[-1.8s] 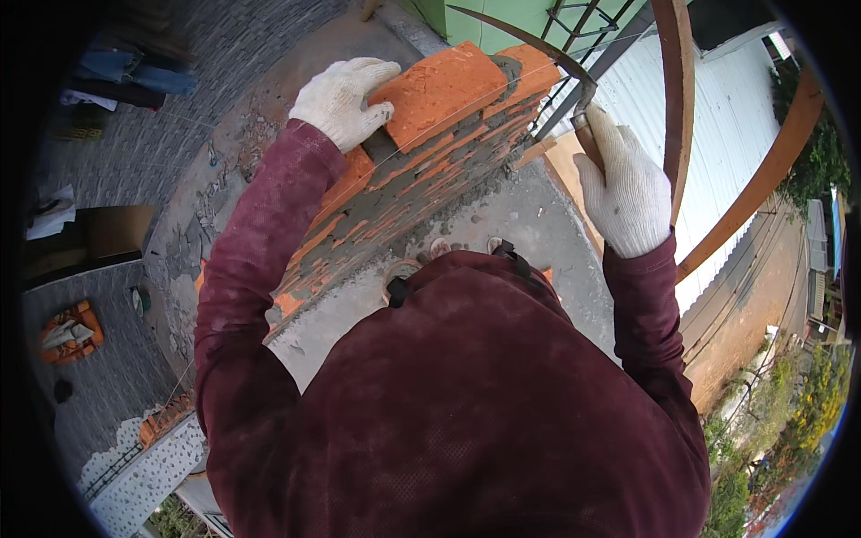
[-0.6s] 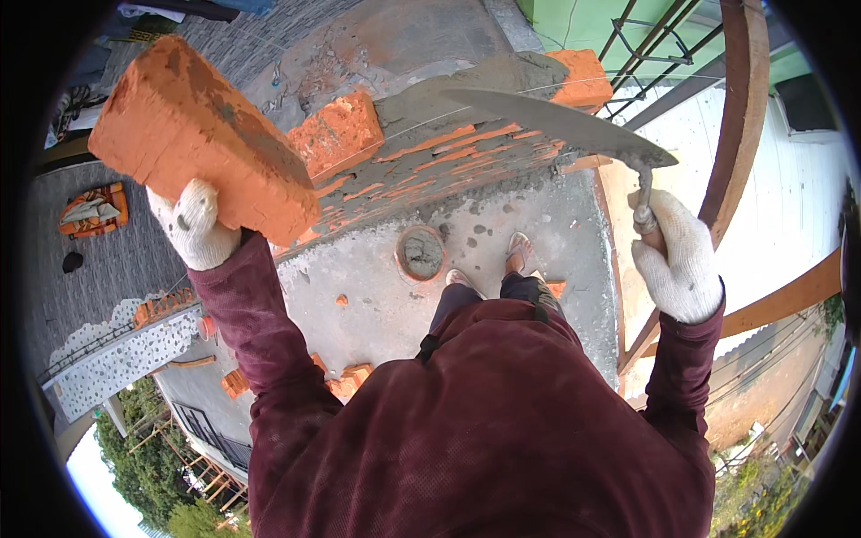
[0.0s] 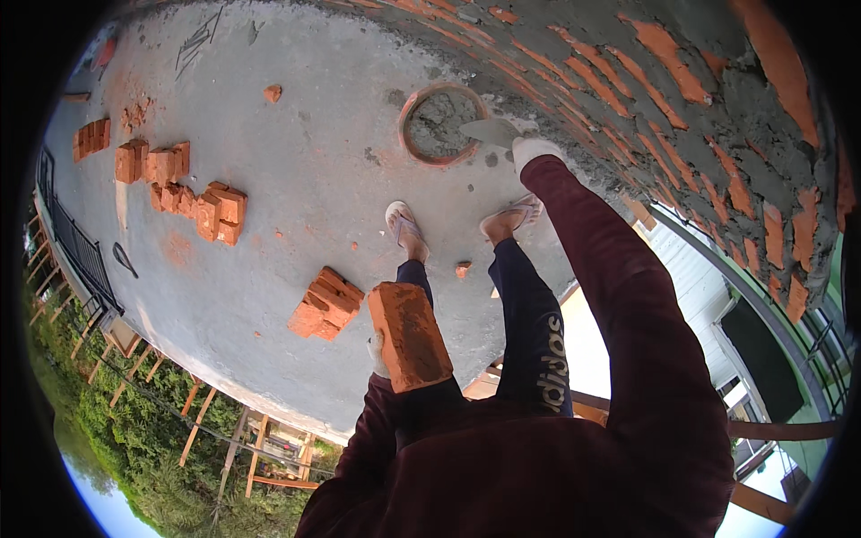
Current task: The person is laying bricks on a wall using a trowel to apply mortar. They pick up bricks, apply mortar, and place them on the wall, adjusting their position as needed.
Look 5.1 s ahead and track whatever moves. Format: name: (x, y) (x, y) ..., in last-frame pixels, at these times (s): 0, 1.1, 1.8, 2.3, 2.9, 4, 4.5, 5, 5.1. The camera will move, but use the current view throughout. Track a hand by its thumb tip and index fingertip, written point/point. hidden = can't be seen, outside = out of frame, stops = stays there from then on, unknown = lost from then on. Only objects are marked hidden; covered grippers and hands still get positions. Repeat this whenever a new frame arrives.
steel trowel with wooden handle: (492, 132) (475, 123) hidden (828, 361) (822, 320) (817, 405) (705, 417) (733, 403) (737, 401)
full-size orange brick: (410, 336) (423, 346) (347, 253) (415, 318) (420, 106) hidden (833, 255) (825, 256) (825, 259)
left hand: (370, 329)/(393, 313) (380, 334)/(405, 319) (301, 241)/(347, 213) (364, 309)/(428, 260) (426, 89)/(498, 87) unknown
right hand: (527, 159)/(525, 152) (496, 159)/(492, 149) (808, 401)/(816, 393) (788, 415)/(799, 399) (810, 368)/(805, 364) (784, 446)/(781, 426) (665, 453)/(663, 435) (693, 448)/(691, 427) (697, 445)/(695, 424)

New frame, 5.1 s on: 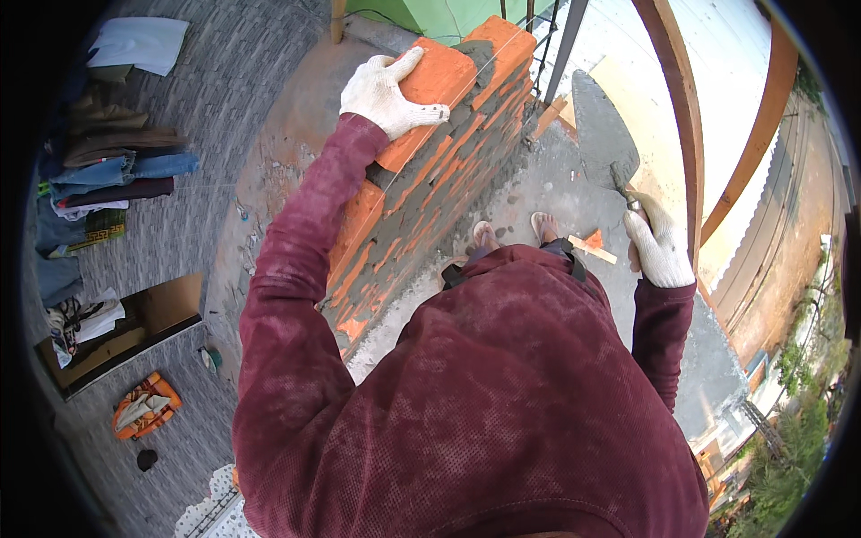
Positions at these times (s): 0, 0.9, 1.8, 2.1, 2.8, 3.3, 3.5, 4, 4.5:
steel trowel with wooden handle: (605, 144) (412, 69) (380, 77) (374, 92) (393, 69) (392, 85) (401, 82) (469, 197) (512, 168)
full-size orange brick: (426, 97) (413, 107) (409, 114) (411, 107) (414, 108) (414, 111) (415, 112) (419, 103) (410, 110)
left hand: (447, 115)/(415, 51) (409, 145)/(369, 98) (397, 146)/(379, 110) (398, 147)/(385, 114) (395, 147)/(383, 113) (396, 148)/(384, 112) (398, 147)/(382, 109) (382, 134)/(388, 115) (317, 151)/(317, 129)
right hand: (632, 216)/(628, 199) (482, 132)/(470, 97) (428, 163)/(424, 115) (421, 178)/(425, 139) (433, 159)/(443, 132) (438, 162)/(446, 139) (446, 155)/(460, 137) (463, 201)/(454, 200) (524, 233)/(522, 225)

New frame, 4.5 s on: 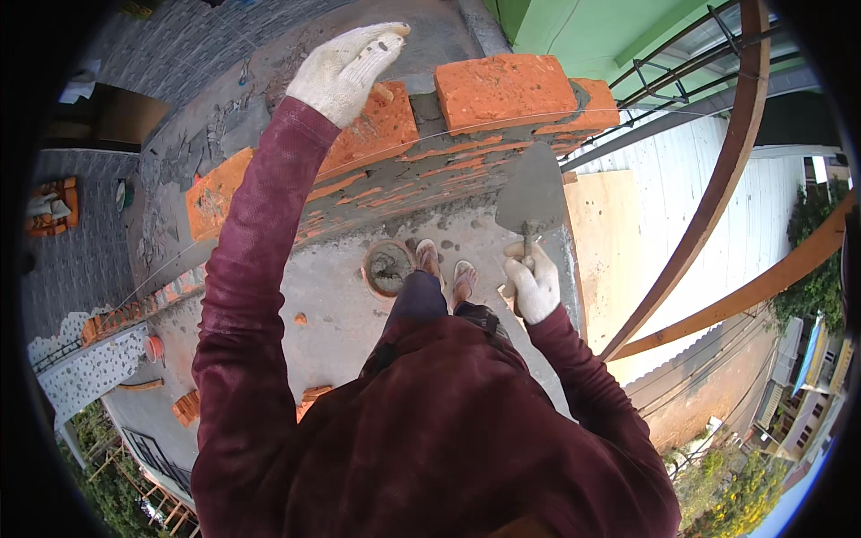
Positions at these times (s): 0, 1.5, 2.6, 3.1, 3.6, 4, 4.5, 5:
steel trowel with wooden handle: (533, 199) (516, 57) (391, 255) (402, 261) (408, 257) (403, 264) (401, 266) (417, 281)
left hand: (420, 56)/(422, 41) (465, 130)/(473, 84) (475, 379)/(458, 375) (470, 379)/(457, 374) (467, 375)/(455, 371) (469, 377)/(458, 372) (469, 378)/(457, 372) (438, 377)/(424, 369)
right hand: (506, 257)/(507, 249) (575, 108)/(585, 96) (402, 249)/(400, 244) (413, 258)/(417, 248) (422, 259)/(422, 254) (420, 270)/(421, 266) (423, 267)/(422, 262) (446, 317)/(454, 312)

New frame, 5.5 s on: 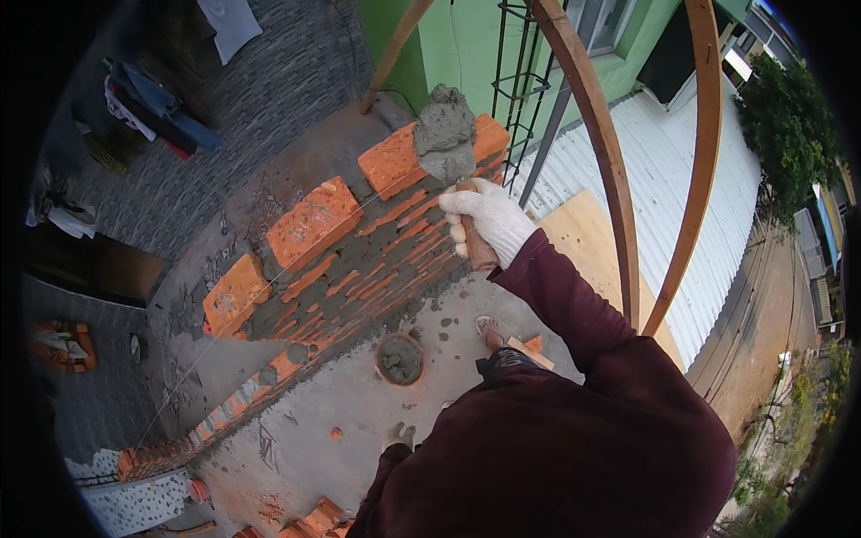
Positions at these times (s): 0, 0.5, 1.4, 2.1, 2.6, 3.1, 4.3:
steel trowel with wooden handle: (448, 148) (474, 115) (511, 180) (394, 341) (414, 360) (416, 350) (520, 191)
left hand: (414, 428)/(403, 424) (408, 424)/(401, 420) (443, 418)/(436, 417) (530, 441)/(507, 444) (526, 446)/(505, 449) (499, 454)/(476, 453) (429, 440)/(417, 437)
right hand: (444, 198)/(449, 202) (491, 152)/(477, 152) (529, 216)/(531, 227) (413, 332)/(412, 330) (431, 354)/(431, 352) (447, 354)/(446, 347) (538, 231)/(541, 222)

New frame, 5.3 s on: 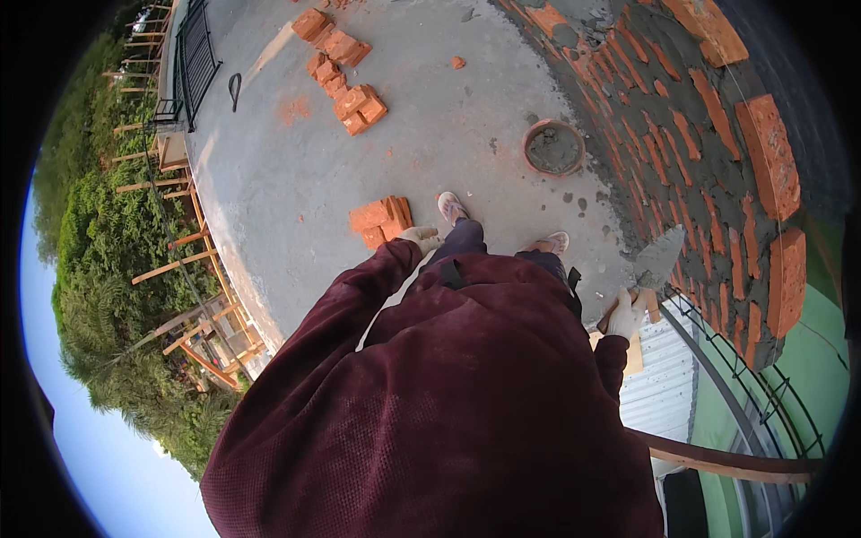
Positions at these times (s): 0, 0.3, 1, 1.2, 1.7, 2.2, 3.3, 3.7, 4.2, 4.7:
steel trowel with wooden handle: (657, 262) (637, 201) (449, 84) (385, 49) (367, 114) (339, 55) (467, 328) (596, 385) (702, 446) (736, 433)
orange half brick: (338, 89) (338, 89) (338, 89) (338, 89) (341, 93) (292, 70) (368, 199) (532, 324) (710, 350) (753, 367)
left hand: (439, 243)/(431, 235) (416, 289)/(413, 291) (323, 160)/(322, 159) (317, 134)/(314, 133) (358, 95)/(332, 104) (285, 79)/(307, 76) (279, 168)/(456, 166) (482, 228)/(585, 373) (711, 364)/(717, 327) (733, 384)/(762, 346)
right hand: (626, 288)/(634, 284) (638, 223)/(648, 220) (441, 107)/(450, 107) (377, 75)/(385, 75) (344, 125)/(350, 126) (312, 85)/(318, 84) (391, 228)/(423, 232) (522, 322)/(571, 306) (682, 363)/(707, 360) (727, 373)/(729, 378)

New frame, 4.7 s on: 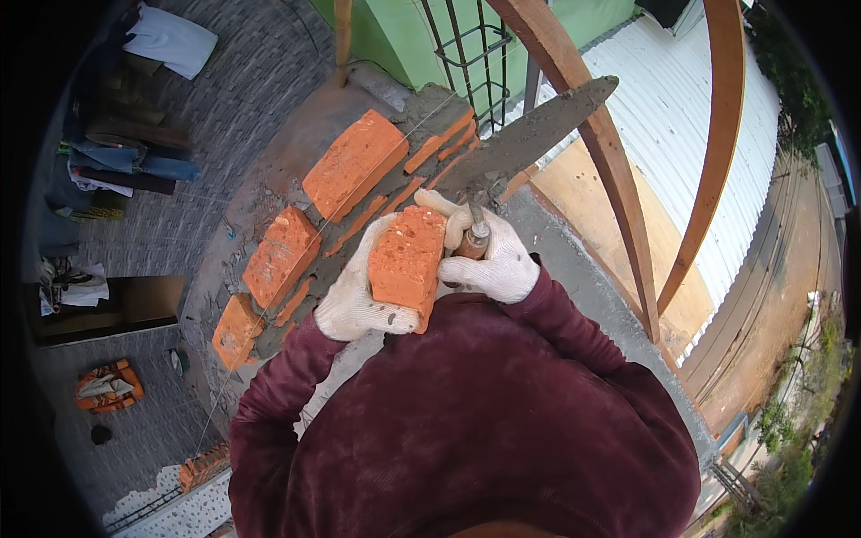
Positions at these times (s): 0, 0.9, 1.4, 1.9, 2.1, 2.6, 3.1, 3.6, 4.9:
steel trowel with wooden handle: (518, 145) (550, 203) (545, 210) (543, 196) (539, 161) (435, 56) (417, 68) (473, 208) (455, 296)
orange half brick: (406, 264) (426, 87) (428, 91) (434, 91) (430, 97) (438, 94) stops
left hand: (418, 323)/(401, 216) (446, 110)/(397, 67) (444, 117)/(401, 67) (450, 107)/(408, 67) (427, 89)/(397, 70) (432, 97)/(412, 87) (433, 99)/(413, 87) (412, 97)/(416, 78) (442, 391)/(436, 389)
right hand: (443, 269)/(455, 241) (546, 268)/(553, 262) (543, 270)/(551, 267) (541, 260)/(549, 258) (544, 243)/(552, 228) (471, 128)/(478, 107) (449, 130)/(453, 107) (486, 191)/(456, 203) (491, 305)/(489, 295)

